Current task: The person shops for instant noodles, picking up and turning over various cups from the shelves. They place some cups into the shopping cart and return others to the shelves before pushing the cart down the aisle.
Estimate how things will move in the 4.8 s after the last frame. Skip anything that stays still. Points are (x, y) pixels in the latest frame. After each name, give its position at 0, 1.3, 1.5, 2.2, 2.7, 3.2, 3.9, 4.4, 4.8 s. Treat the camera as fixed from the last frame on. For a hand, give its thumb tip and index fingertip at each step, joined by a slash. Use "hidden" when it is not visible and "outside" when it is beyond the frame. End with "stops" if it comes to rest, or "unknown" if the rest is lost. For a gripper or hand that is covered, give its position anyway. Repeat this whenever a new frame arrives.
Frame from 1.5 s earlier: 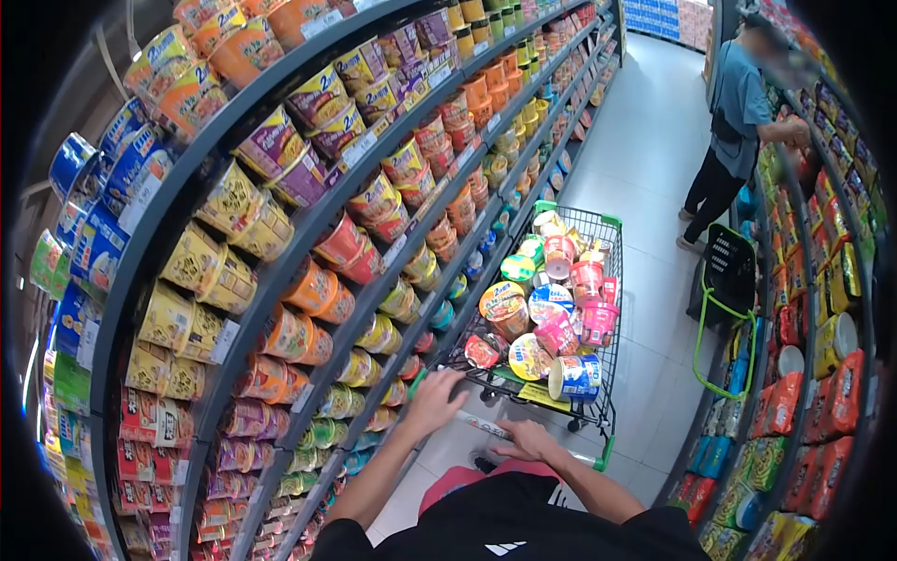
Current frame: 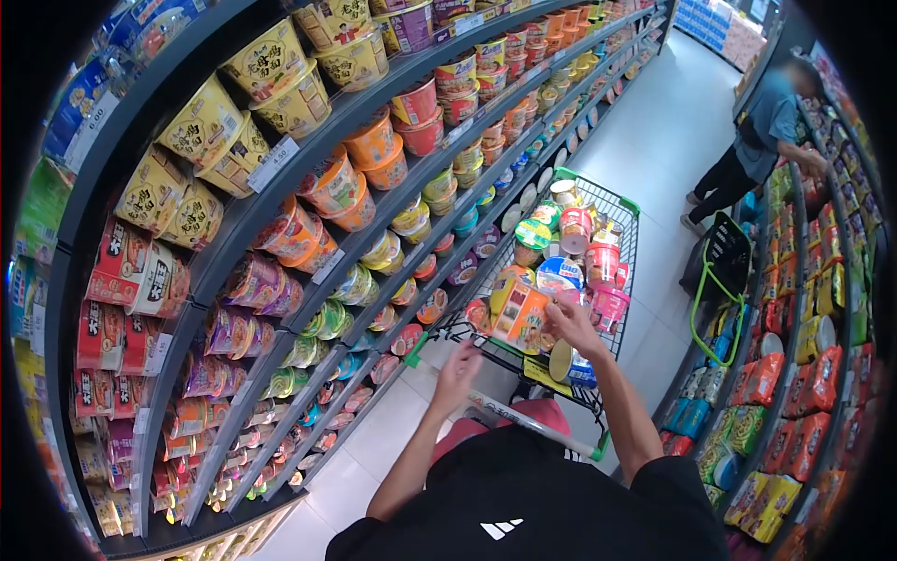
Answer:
shopping cart with green trim: (549, 302) (557, 290) (567, 270) (603, 208) (626, 187) (628, 177) (628, 183) (635, 195) (629, 224)
orange and yellow noodle cup: (520, 314) (420, 345) (428, 320) outside hidden outside hidden outside outside
left hand: (484, 366)/(474, 342) (373, 361)/(403, 331) (384, 340)/(407, 306) outside unknown
right hand: (546, 308)/(539, 301) (521, 400)/(547, 403) (531, 381)/(558, 387) (581, 327)/(601, 331) (609, 299)/(625, 304) (613, 286)/(629, 291) (613, 278)/(626, 283) (606, 286)/(623, 294) (605, 322)/(619, 320)

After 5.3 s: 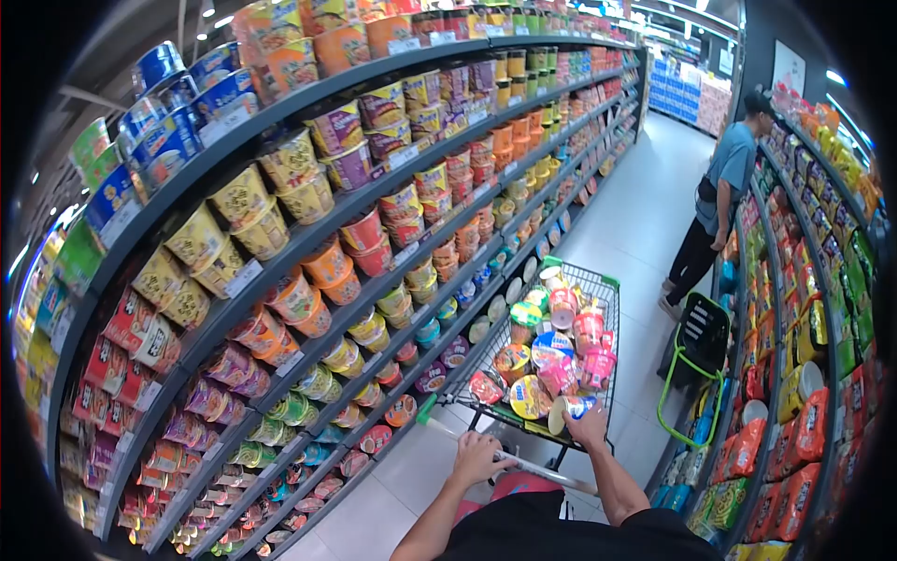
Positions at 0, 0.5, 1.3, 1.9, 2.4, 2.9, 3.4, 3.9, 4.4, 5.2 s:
shopping cart with green trim: (549, 362) (544, 367) (556, 382) (553, 368) (550, 349) (550, 330) (550, 318) stops
blue BIG noodle cup: (572, 414) (551, 421) (341, 494) (253, 401) (161, 102) (207, 44) (224, 49) (301, 39) hidden hidden
blue BIG noodle cup: (552, 349) (552, 349) (552, 349) (552, 349) (552, 349) (552, 349) (552, 349) (552, 349) (552, 349) (544, 301)
left hand: (514, 463)/(498, 449) (504, 474)/(495, 457) (317, 523)/(308, 479) (235, 445)/(229, 403) (144, 123)/(111, 134) (219, 43)/(159, 59) (233, 52)/(171, 60) (390, 181)/(385, 156) (482, 359)/(472, 361) (479, 367)/(470, 370)
right hand: (563, 416)/(603, 399) (547, 443)/(579, 390) (494, 498)/(500, 470) (494, 476)/(502, 464) (487, 444)/(490, 431) (485, 418)/(490, 410) (488, 398)/(492, 389) (491, 383)/(495, 374) (491, 373)/(496, 367) (534, 313)/(557, 288)

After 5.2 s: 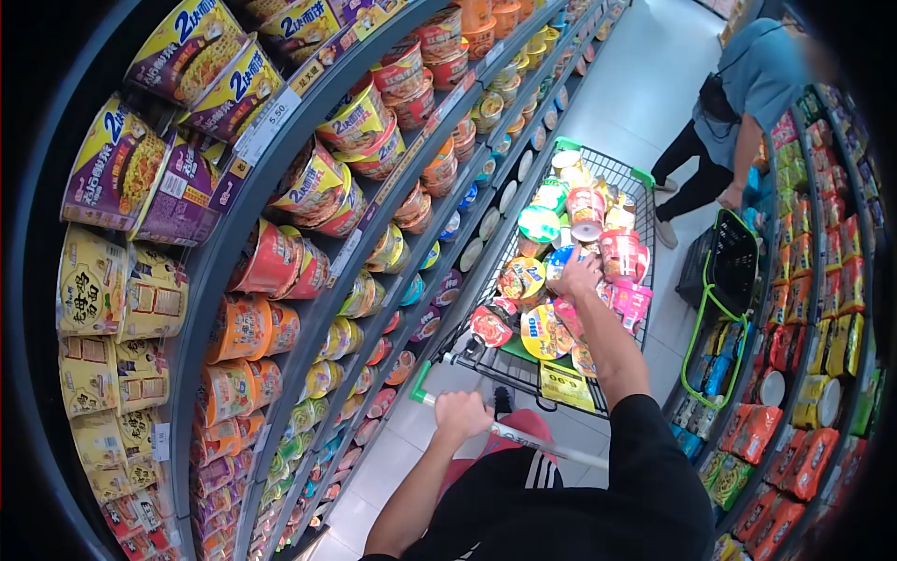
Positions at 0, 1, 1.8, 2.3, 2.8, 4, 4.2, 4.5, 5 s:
blue BIG noodle cup: (563, 265) (545, 361) (343, 510) (288, 526) (276, 540) hidden hidden hidden hidden
left hand: (486, 408)/(473, 404) (494, 428)/(479, 398) (306, 508)/(334, 469) (284, 527)/(263, 489) (282, 542)/(242, 503) unknown
right hand: (549, 284)/(581, 244) (536, 384)/(571, 319) (355, 541)/(362, 466) (311, 552)/(295, 512) outside/(289, 505) (468, 441)/(488, 434) stops

